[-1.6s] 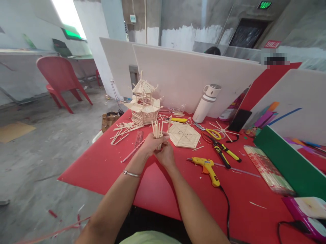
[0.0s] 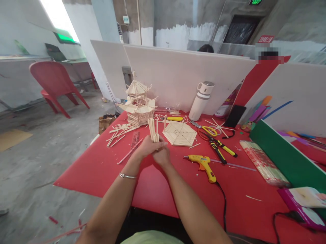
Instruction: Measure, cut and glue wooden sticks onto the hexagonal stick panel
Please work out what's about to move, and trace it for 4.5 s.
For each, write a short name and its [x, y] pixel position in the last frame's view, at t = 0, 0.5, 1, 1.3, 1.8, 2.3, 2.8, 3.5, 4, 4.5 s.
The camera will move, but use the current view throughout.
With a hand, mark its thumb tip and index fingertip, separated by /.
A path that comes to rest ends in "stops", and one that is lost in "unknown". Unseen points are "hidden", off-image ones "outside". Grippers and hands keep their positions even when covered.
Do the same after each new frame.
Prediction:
bundle of wooden sticks: [154, 131] [153, 133] [155, 135] [155, 135] [157, 139] [156, 140] [157, 141] [158, 141] [156, 139] [155, 140]
left hand: [168, 145]/[164, 143] [165, 139]/[163, 144] [165, 138]/[160, 144] [165, 142]/[161, 145] [167, 147]/[164, 149] [166, 150]/[164, 149] [166, 151]/[166, 149] [167, 150]/[166, 149] [166, 145]/[165, 146] [164, 144]/[165, 147]
right hand: [152, 148]/[151, 141] [153, 150]/[152, 143] [154, 130]/[155, 119] [151, 127]/[153, 124] [151, 136]/[148, 130] [151, 129]/[148, 123] [154, 124]/[157, 125] [152, 125]/[160, 127] [155, 123]/[157, 115] [159, 121]/[161, 117]

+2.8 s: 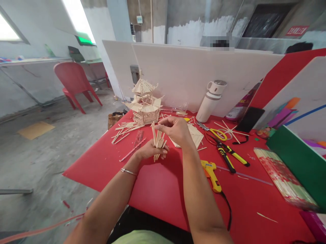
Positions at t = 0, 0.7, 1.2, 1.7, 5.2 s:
bundle of wooden sticks: [158, 142] [159, 143] [158, 140] [157, 140] [157, 135]
left hand: [167, 153]/[168, 150] [168, 152]/[168, 150] [168, 147]/[167, 147] [166, 146]/[166, 148] unknown
right hand: [155, 125]/[158, 126] [152, 126]/[161, 128] [157, 124]/[160, 115] [162, 121]/[165, 117] [149, 140]/[152, 140]

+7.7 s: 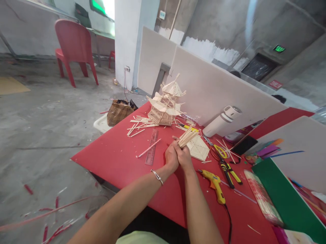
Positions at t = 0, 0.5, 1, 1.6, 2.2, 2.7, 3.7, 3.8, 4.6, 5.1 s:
bundle of wooden sticks: [185, 140] [184, 134] [180, 138] [179, 137] [178, 139] [178, 136] [177, 139] [177, 139] [174, 137] [173, 132]
thin wooden stick: hidden hidden hidden hidden [184, 133] [183, 130] [185, 137] [185, 137] [185, 144] [186, 140]
left hand: [177, 145]/[182, 143] [185, 141]/[185, 146] [186, 155]/[182, 156] [188, 158]/[183, 160] [185, 150]/[181, 149] [182, 150]/[177, 146] [182, 150]/[181, 147] [182, 150]/[181, 147] [179, 145]/[180, 144] [181, 139]/[179, 139]
right hand: [175, 142]/[173, 138] [176, 141]/[177, 139] [194, 143]/[177, 142] [185, 144]/[168, 149] [184, 144]/[179, 140] [179, 138]/[174, 140] [182, 140]/[181, 143] [182, 140]/[181, 143] [187, 140]/[185, 142] [187, 140]/[185, 142]

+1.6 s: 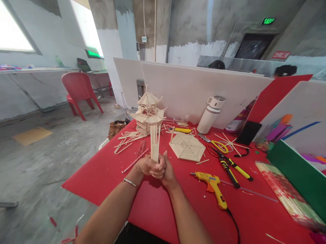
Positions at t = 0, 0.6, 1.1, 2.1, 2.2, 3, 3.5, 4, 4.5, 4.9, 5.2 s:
bundle of wooden sticks: [155, 146] [158, 147] [158, 144] [159, 147] [159, 147] [156, 145] [153, 142] [156, 140] [155, 143] [152, 142] [134, 132]
thin wooden stick: hidden [163, 139] [163, 137] [166, 143] [166, 143] [167, 150] [169, 146] [168, 146] [167, 146] [164, 147] [159, 152]
left hand: [159, 166]/[158, 168] [167, 157]/[164, 157] [164, 157]/[161, 154] [166, 157]/[165, 155] [166, 157]/[165, 154] [163, 153]/[165, 151] [162, 147]/[162, 146] [165, 148]/[164, 148] [163, 149]/[163, 149] [161, 146]/[160, 147] [148, 137]/[147, 140]
right hand: [166, 150]/[151, 159] [163, 151]/[162, 147] [159, 146]/[156, 148] [163, 147]/[165, 150] [162, 147]/[165, 150] [168, 145]/[168, 148] [169, 146]/[170, 147] [169, 147]/[169, 147] [168, 152]/[167, 152] [166, 151]/[164, 151] [159, 150]/[159, 147]

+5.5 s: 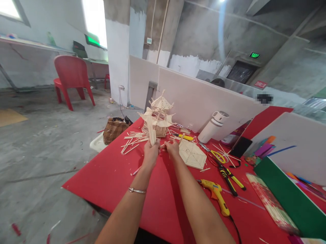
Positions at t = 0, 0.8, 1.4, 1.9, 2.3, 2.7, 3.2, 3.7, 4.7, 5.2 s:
bundle of wooden sticks: [152, 132] [167, 150] [167, 151] [163, 151] [165, 150] [169, 151] [165, 149] stops
thin wooden stick: hidden [175, 142] [183, 142] [194, 139] [192, 143] [187, 145] [187, 156] [187, 157] [187, 160] [174, 165]
left hand: [161, 139]/[159, 142] [175, 156]/[175, 156] [180, 157]/[178, 160] [175, 157]/[173, 158] [166, 161]/[169, 151] [175, 152]/[176, 150] [184, 165]/[183, 168] [183, 167]/[182, 170] [191, 160]/[188, 160] [177, 165]/[176, 165]
right hand: [165, 141]/[168, 136] [178, 136]/[176, 137] [186, 133]/[185, 138] [202, 130]/[200, 134] [198, 132]/[197, 136] [189, 135]/[189, 139] [191, 146]/[188, 145] [193, 147]/[190, 154] [191, 147]/[190, 155] [190, 154]/[189, 151]

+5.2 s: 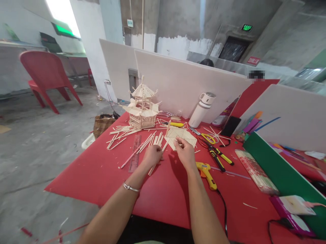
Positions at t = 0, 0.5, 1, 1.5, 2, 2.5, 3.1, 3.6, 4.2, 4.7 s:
thin wooden stick: [161, 153] [161, 148] [160, 144] [160, 145] [159, 143] [157, 155] [165, 145] [165, 149] [164, 150] [165, 153]
yellow and black cutting snips: [215, 153] [215, 153] [216, 153] [198, 140] [181, 162] [180, 162] [176, 167] [174, 168] [172, 169] [172, 171]
left hand: [164, 153]/[163, 153] [152, 148]/[153, 150] [154, 150]/[155, 151] [154, 149]/[156, 152] [156, 146]/[156, 149] [159, 146]/[159, 148] [165, 148]/[163, 151] [167, 151]/[164, 156] [163, 153]/[159, 159] [161, 155]/[156, 159]
right hand: [174, 140]/[175, 138] [180, 146]/[178, 145] [221, 154]/[218, 152] [202, 139]/[200, 138] [197, 164]/[173, 161] [193, 169]/[172, 164] [178, 181]/[173, 170] [178, 181]/[171, 170] [176, 182]/[170, 172] [175, 185]/[170, 173]

